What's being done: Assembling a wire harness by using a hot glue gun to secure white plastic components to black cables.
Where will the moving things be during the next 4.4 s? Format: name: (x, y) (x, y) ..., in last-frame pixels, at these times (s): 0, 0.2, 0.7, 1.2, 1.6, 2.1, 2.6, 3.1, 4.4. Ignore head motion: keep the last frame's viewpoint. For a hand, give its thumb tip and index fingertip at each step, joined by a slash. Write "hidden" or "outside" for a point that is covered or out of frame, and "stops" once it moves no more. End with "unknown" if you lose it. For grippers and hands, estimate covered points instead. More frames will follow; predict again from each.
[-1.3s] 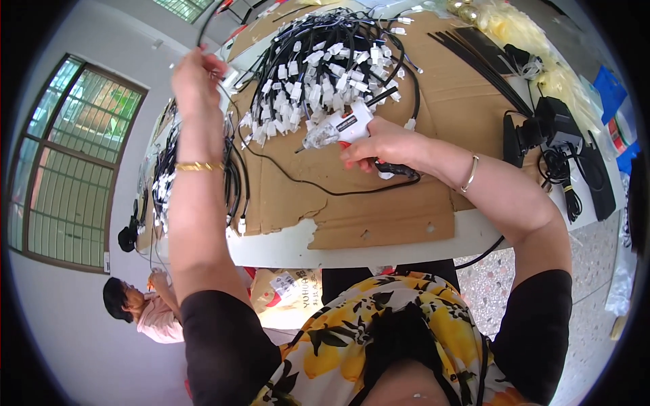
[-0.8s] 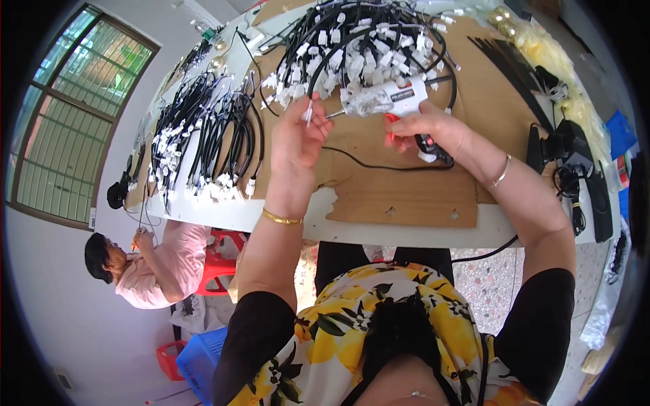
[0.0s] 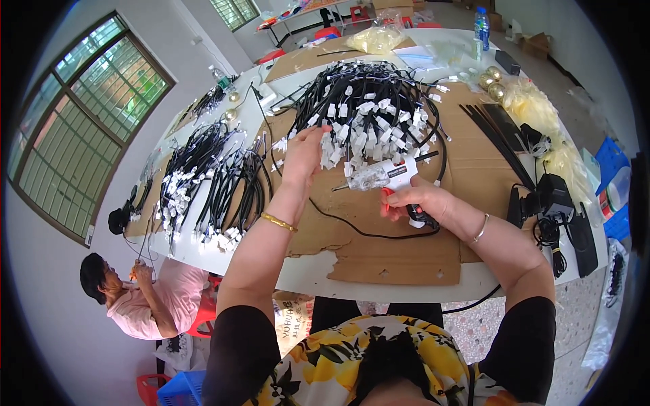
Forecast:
white hot glue gun: (389, 174) (390, 174) (390, 175) (398, 163) (399, 163) (400, 160) (397, 163) (395, 166) (392, 169)
black cable with white connector: (331, 98) (333, 88) (333, 102) (343, 113) (357, 122) (354, 119) (361, 109) (370, 112) (376, 118)
left hand: (320, 130)/(327, 134) (320, 116)/(326, 125) (324, 145)/(326, 133) (331, 180)/(333, 163) (337, 187)/(340, 168) (341, 189)/(343, 171) (338, 188)/(337, 170) (339, 188)/(341, 172) (339, 189)/(332, 179)
right hand: (390, 198)/(384, 198) (390, 199)/(384, 198) (391, 202)/(386, 200) (397, 189)/(393, 189) (398, 188)/(397, 190) (397, 187)/(396, 187) (393, 190)/(390, 187) (389, 193)/(388, 185) (387, 197)/(389, 187)

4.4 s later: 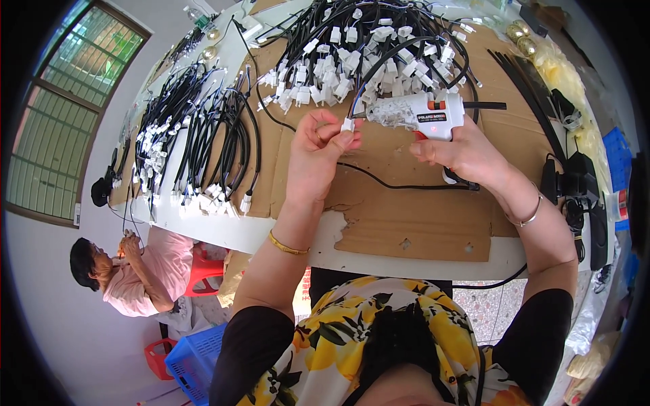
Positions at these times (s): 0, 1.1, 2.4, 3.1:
black cable with white connector: (400, 46) (407, 58) (406, 63) (408, 66)
left hand: (347, 132)/(338, 119) (345, 131)/(326, 117) (344, 129)/(323, 118) (342, 129)/(321, 119)

